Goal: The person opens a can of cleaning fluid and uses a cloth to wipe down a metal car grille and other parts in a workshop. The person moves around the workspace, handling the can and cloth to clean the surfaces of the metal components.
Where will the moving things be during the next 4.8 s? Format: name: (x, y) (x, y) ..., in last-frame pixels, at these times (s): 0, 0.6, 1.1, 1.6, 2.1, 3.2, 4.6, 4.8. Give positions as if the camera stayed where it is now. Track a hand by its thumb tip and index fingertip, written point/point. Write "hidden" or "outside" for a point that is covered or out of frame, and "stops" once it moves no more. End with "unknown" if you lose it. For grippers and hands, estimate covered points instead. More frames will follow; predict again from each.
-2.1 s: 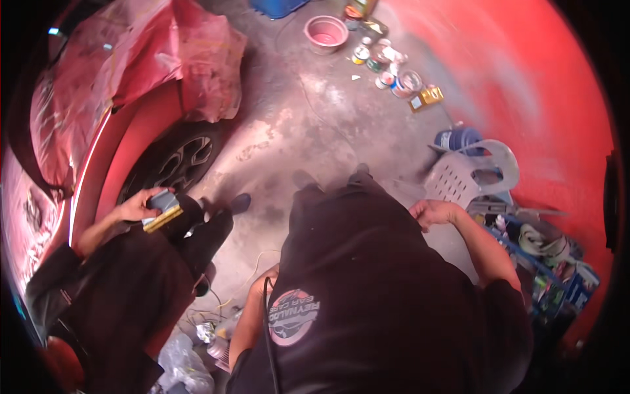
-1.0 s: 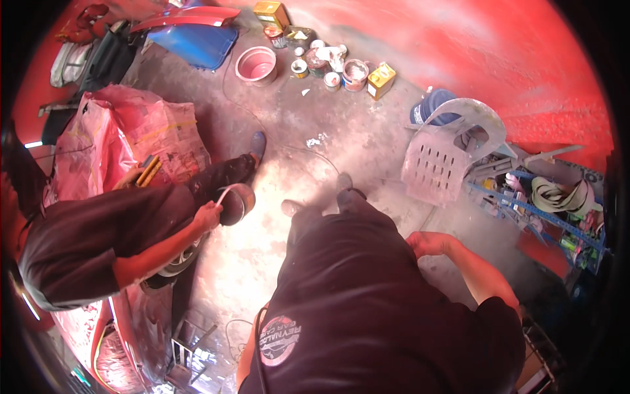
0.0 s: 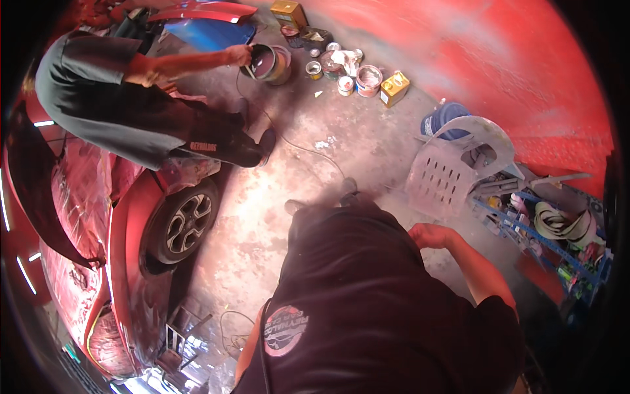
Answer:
left hand: (258, 286)/(269, 288) (270, 291)/(278, 290) (251, 258)/(260, 257) (271, 192)/(277, 190) (296, 143)/(300, 142) (295, 112)/(298, 114) (315, 108)/(312, 109) (326, 113)/(320, 110)
right hand: (411, 253)/(399, 252) (401, 246)/(390, 245) (383, 240)/(372, 237) (399, 123)/(397, 124) (361, 59)/(368, 53) (360, 58)/(364, 56) (376, 94)/(374, 92) (370, 94)/(371, 90)

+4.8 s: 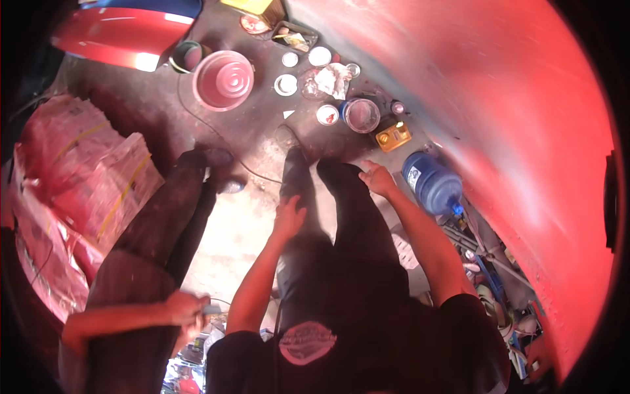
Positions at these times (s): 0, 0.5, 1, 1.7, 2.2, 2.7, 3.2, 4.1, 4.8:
yellow and blue metal can: (352, 71) (352, 71) (359, 72) (345, 104) (316, 221) (330, 244) (291, 293) (243, 331) (238, 303)
left hand: (303, 208)/(295, 194) (279, 187)/(273, 177) (277, 188)/(272, 181) (299, 199)/(293, 188) (312, 226)/(294, 200) (302, 236)/(286, 220) (314, 254)/(284, 235) (275, 282)/(240, 272) (265, 288)/(237, 258)
right hand: (361, 169)/(363, 155) (349, 73)/(361, 70) (358, 75)/(373, 75) (369, 128)/(368, 101) (349, 220)/(331, 196) (357, 236)/(339, 219) (308, 280)/(286, 253) (254, 311)/(250, 310) (293, 242)/(284, 228)

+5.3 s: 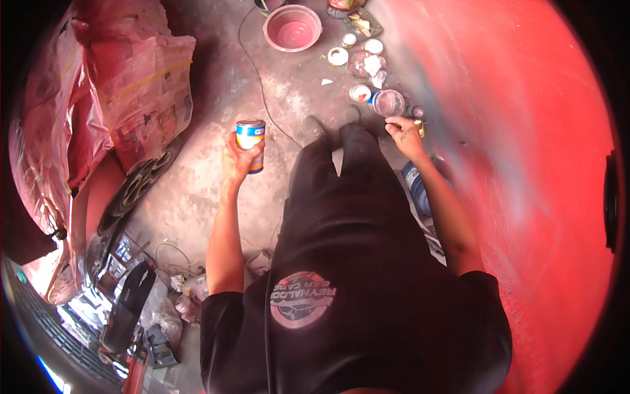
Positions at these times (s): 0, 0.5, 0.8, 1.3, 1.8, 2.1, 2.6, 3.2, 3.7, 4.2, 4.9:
yellow and blue metal can: (250, 145) (258, 139) (265, 132) (252, 147) (236, 161) (211, 173) (178, 213) (209, 243) (195, 263) (202, 260) (210, 257)
stained white cloth: (374, 67) (374, 67) (381, 67) (385, 73) (380, 63) (338, 87) (220, 171) (247, 260) (192, 281) (230, 262) (226, 250)
left hand: (263, 144)/(248, 137) (273, 145)/(255, 134) (280, 136)/(258, 128) (261, 153)/(243, 144) (239, 170)/(226, 154) (211, 184)/(200, 164) (189, 223)/(157, 211) (223, 248)/(183, 243) (213, 263)/(175, 261) (218, 265)/(182, 263) (224, 261)/(190, 261)
right hand: (387, 126)/(387, 119) (376, 88)/(386, 76) (384, 71)/(390, 65) (392, 72)/(395, 71) (394, 66)/(397, 66) (357, 79)/(356, 77) (231, 161)/(221, 155) (202, 237)/(190, 246) (199, 264)/(185, 271) (192, 253)/(190, 247) (204, 241)/(203, 234)

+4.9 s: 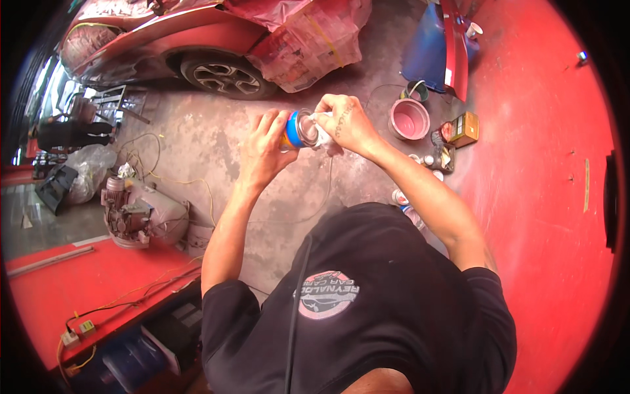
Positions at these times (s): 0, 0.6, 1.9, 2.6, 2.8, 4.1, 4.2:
yellow and blue metal can: (298, 131) (294, 130) (328, 74) (283, 34) (231, 65) (81, 371) (56, 336)
stained white cloth: (325, 138) (312, 138) (456, 209) (459, 214) (456, 209) (437, 188) (436, 190)
left hand: (293, 149)/(289, 113) (289, 148)/(288, 111) (327, 87)/(300, 54) (239, 44)/(238, 29) (189, 67)/(205, 44) unknown
right hand: (320, 117)/(322, 115) (305, 134)/(306, 130) (470, 218)/(470, 208) (469, 210)/(469, 206) (468, 207)/(468, 199) (456, 186)/(453, 179) (458, 185)/(455, 178)

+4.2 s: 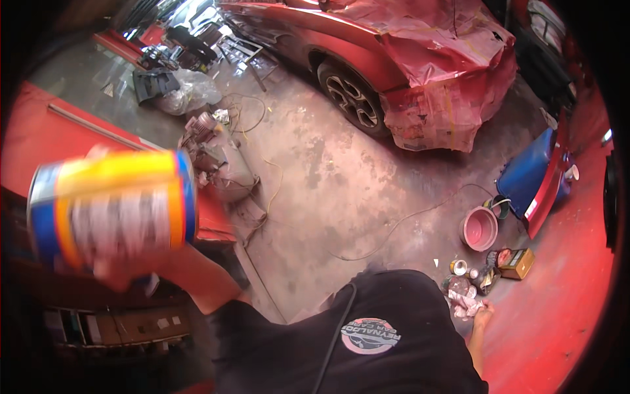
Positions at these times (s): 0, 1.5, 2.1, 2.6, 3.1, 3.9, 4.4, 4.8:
yellow and blue metal can: (112, 209) (100, 254) (141, 322) (137, 298) (153, 288) (337, 182) (433, 268) (465, 297)
stained white cloth: (465, 302) (468, 302) (465, 310) (463, 311) (466, 302) (462, 296) (445, 335) (462, 330)
left hand: (91, 278)/(88, 207) (75, 274)/(63, 225) (97, 312)/(84, 262) (97, 329)/(85, 310) (159, 327)/(92, 241) (333, 188)/(321, 160) (418, 280)/(427, 255) (444, 302)/(461, 285)
right hand: (483, 309)/(485, 302) (484, 311)/(485, 304) (479, 312)/(480, 305) (474, 312)/(475, 305) (479, 311)/(480, 305) (473, 312)/(474, 304) (455, 339)/(458, 331) (467, 332)/(470, 325)

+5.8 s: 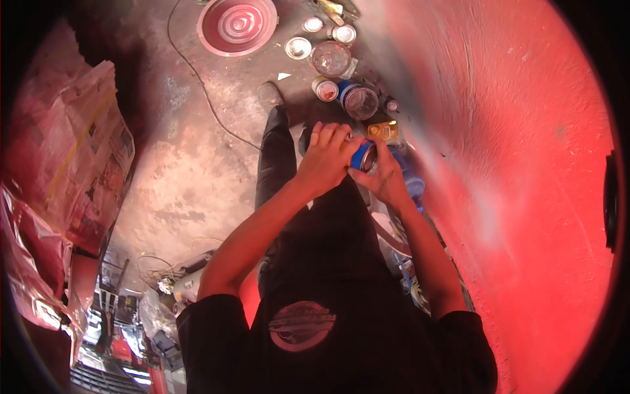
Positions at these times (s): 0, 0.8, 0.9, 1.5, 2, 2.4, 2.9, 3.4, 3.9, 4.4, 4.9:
yellow and blue metal can: (360, 154) (353, 91) (369, 86) (367, 61) (363, 61) stops
stained white cloth: (360, 139) (325, 113) (311, 114) (310, 98) (296, 88) (289, 87) (291, 85) (286, 69) (296, 76) (299, 80) (297, 84)
yellow and blue metal can: (312, 25) (312, 25) (312, 25) (312, 25) (311, 24) (306, 31) (303, 52) (304, 67) (306, 82) (312, 86) (312, 88)
left hand: (345, 163)/(356, 135) (325, 128)/(323, 122) (315, 126)/(314, 122) (314, 108)/(309, 111) (306, 96)/(302, 93) (298, 93)/(295, 96) (293, 90)/(286, 87) (305, 87)/(291, 72) (324, 97)/(303, 71) (324, 102)/(312, 76) (324, 104)/(313, 79)
right hand: (352, 170)/(370, 134) (363, 95)/(365, 99) (369, 90)/(377, 96) (369, 62)/(382, 53) (320, 28)/(315, 15) (316, 36)/(320, 16) (317, 52)/(324, 33) (304, 71)/(312, 52) (318, 90)/(309, 70) (320, 96)/(310, 77) (322, 99)/(310, 78)

